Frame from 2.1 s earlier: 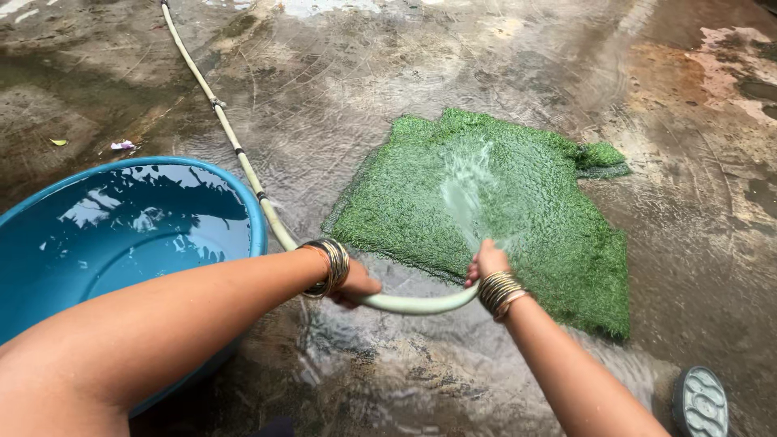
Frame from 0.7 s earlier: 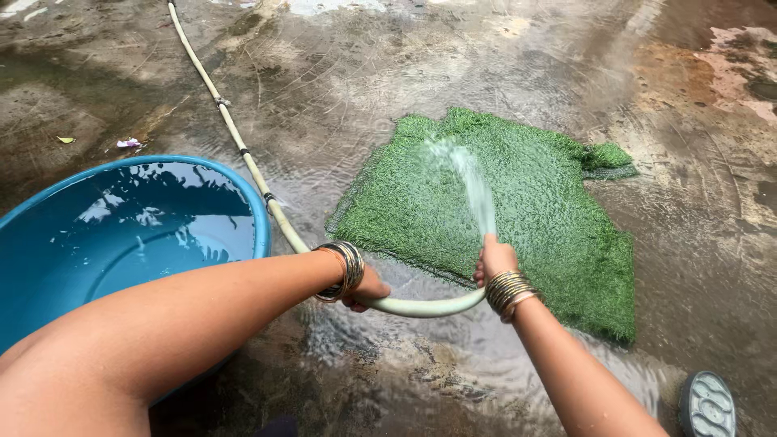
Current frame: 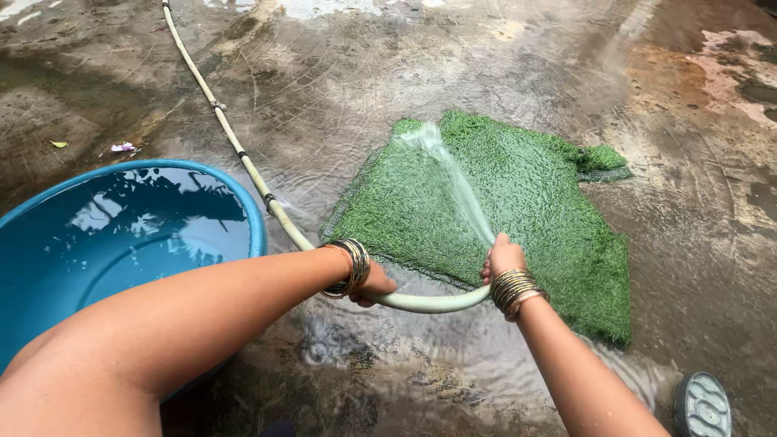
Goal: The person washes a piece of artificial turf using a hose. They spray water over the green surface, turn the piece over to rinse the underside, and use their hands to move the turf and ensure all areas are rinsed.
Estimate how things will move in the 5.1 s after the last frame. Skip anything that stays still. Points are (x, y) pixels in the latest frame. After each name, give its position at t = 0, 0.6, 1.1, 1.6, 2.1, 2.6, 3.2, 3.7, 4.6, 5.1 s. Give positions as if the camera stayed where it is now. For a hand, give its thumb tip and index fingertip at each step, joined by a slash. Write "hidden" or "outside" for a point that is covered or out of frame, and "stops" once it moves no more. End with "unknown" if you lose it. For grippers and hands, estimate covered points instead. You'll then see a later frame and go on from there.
pale green garden hose: (291, 229) (295, 224) (294, 226) (294, 227) (304, 222) (310, 223) (305, 227) stops
left hand: (388, 292)/(361, 306) (397, 286)/(371, 301) (396, 286)/(370, 300) (391, 289)/(367, 301) (409, 279)/(378, 294) (411, 279)/(383, 293) (399, 289)/(377, 301) (401, 289)/(378, 303) (396, 295)/(377, 304) (404, 290)/(379, 305)
right hand: (502, 237)/(492, 255) (516, 235)/(506, 250) (517, 233)/(504, 248) (518, 233)/(505, 249) (538, 242)/(521, 255) (551, 250)/(530, 260) (529, 249)/(513, 264) stops

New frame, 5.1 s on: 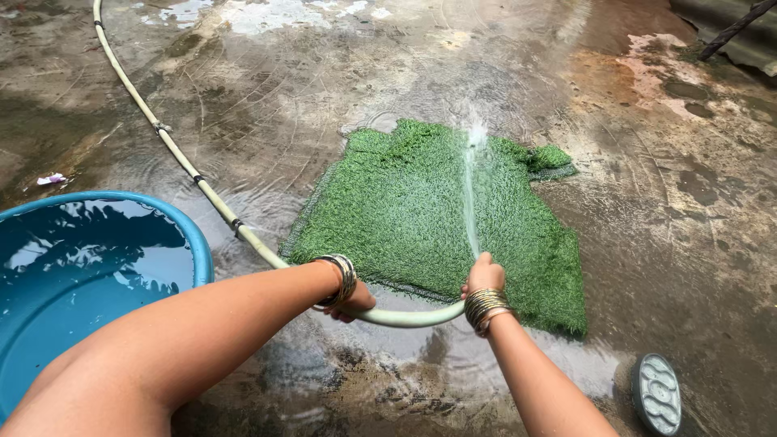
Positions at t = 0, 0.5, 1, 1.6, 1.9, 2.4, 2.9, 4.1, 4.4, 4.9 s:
pale green garden hose: (262, 249) (262, 251) (281, 247) (272, 258) (247, 273) (258, 255) (227, 273) stops
left hand: (369, 304)/(345, 322) (365, 310)/(342, 325) (385, 297)/(363, 312) (369, 313)/(346, 327) (347, 332)/(320, 354) (356, 322)/(338, 336) (340, 337)/(315, 362) (329, 346)/(312, 362) (323, 348)/(306, 362) (316, 356)/(305, 364)
right hand: (488, 256)/(471, 270) (487, 257)/(471, 276) (521, 291)/(497, 298) (491, 296)/(469, 306) (447, 287)/(434, 306) (460, 295)/(447, 312) (426, 285)/(419, 309) (422, 281)/(417, 304) (412, 281)/(409, 304) (405, 282)/(408, 308)

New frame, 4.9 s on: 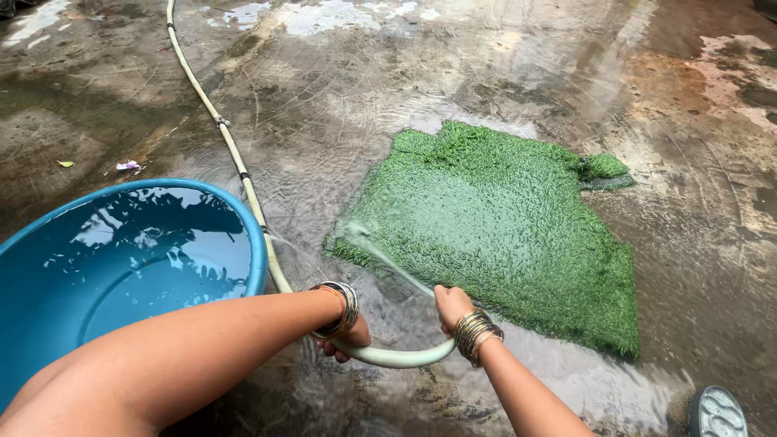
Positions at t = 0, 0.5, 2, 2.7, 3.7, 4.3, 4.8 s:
pale green garden hose: (274, 266) (276, 264) (293, 276) (320, 275) (322, 252) stops
green artificial turf piece: (490, 228) (490, 228) (490, 228) (488, 211) (452, 187) (466, 174) (437, 161)
left hand: (348, 352)/(338, 358) (362, 340)/(347, 353) (412, 368)/(388, 364) (394, 390)/(404, 364) (446, 210)/(442, 223) (497, 139)/(483, 144) (370, 156)/(358, 170)
right hand: (439, 285)/(441, 311) (457, 273)/(454, 299) (497, 289)/(479, 307) (589, 324)/(607, 313) (481, 249)/(505, 211) (501, 231)/(510, 232) (480, 198)/(472, 189)

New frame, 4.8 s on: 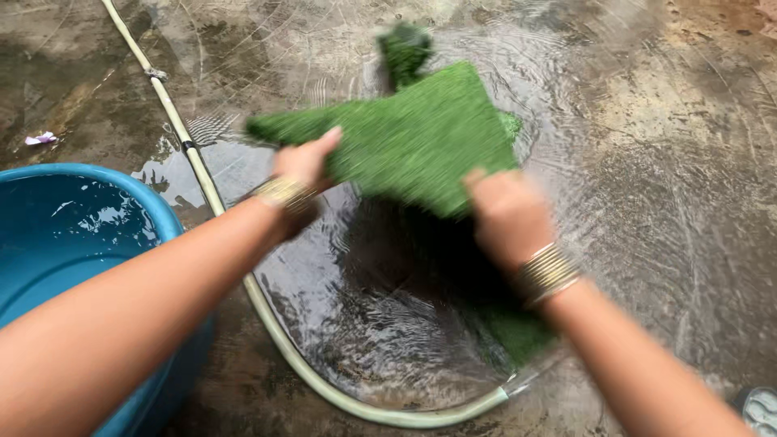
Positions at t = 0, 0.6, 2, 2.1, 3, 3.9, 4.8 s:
pale green garden hose: (257, 297) (257, 297) (257, 297) (257, 297) (249, 314) (231, 332) (244, 314)
green artificial turf piece: (419, 152) (385, 216) (384, 212) (393, 207) (498, 218) (517, 235) (517, 235)
left hand: (335, 132)/(324, 149) (294, 265)/(252, 263) (435, 213)/(417, 208) (465, 218)/(431, 219) outside/(451, 408) (454, 270)/(438, 274) (456, 342)/(437, 348)
right hand: (483, 196)/(472, 184) (497, 263)/(510, 268) (481, 188)/(488, 181) (508, 170)/(519, 162) (493, 320)/(501, 326) (495, 282)/(461, 291) (489, 280)/(468, 287)

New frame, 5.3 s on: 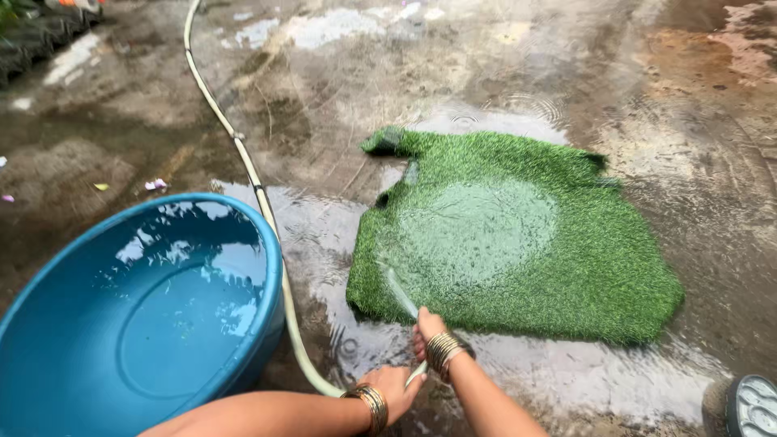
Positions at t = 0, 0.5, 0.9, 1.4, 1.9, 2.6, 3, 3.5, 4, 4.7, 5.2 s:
pale green garden hose: (289, 306) (298, 303) (283, 308) (287, 310) (288, 304) (296, 295) (297, 295) (300, 284) (314, 281) (311, 278) (324, 259)
left hand: (422, 379)/(403, 392) (433, 381)/(402, 391) (428, 391)/(394, 404) (430, 379)/(400, 399) (421, 371)/(406, 400) (447, 340)/(435, 377) (450, 342)/(436, 366) (459, 340)/(444, 363) (481, 332)/(463, 357) (476, 335)/(461, 358) (398, 317)/(405, 309)
right hand: (422, 311)/(418, 329) (443, 313)/(434, 333) (427, 321)/(422, 341) (440, 315)/(433, 332) (448, 317)/(437, 333) (484, 294)/(473, 304) (486, 291)/(474, 303) (502, 296)/(490, 308) (539, 304)/(524, 311) (524, 296)/(510, 305) (577, 297)/(561, 300)

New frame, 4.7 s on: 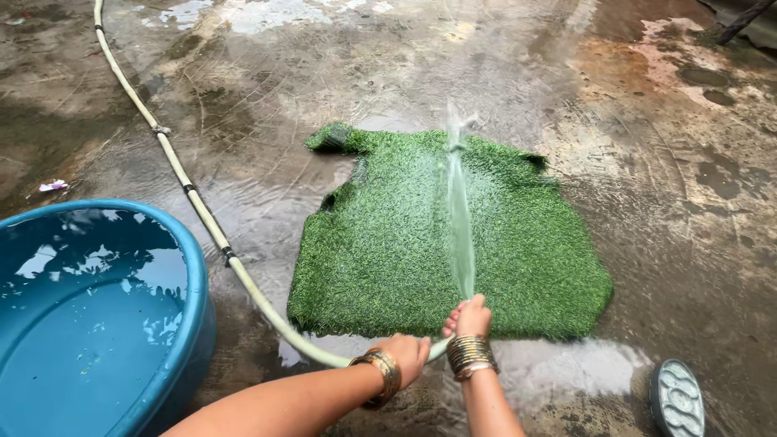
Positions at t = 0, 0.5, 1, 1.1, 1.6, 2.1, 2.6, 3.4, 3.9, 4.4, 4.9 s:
pale green garden hose: (254, 290) (269, 268) (273, 228) (267, 232) (236, 246) (224, 241) (241, 239) (262, 233) (266, 229) (263, 234) (261, 236)
left hand: (430, 339)/(415, 364) (351, 324)/(359, 315) (352, 277)/(347, 273) (342, 280)/(337, 279) (297, 310)/(306, 308) (285, 311)/(287, 301) (317, 303)/(312, 292) (330, 288)/(331, 284) (340, 282)/(341, 278) (338, 288)/(338, 282) (336, 291)/(336, 285)
right hand: (476, 297)/(463, 307) (523, 295)/(509, 299) (518, 269)/(500, 282) (491, 279)/(480, 290) (424, 319)/(419, 327) (410, 309)/(411, 320) (448, 297)/(446, 304) (494, 314)/(480, 313) (509, 320)/(490, 314) (501, 283)/(487, 288) (491, 272)/(481, 278)

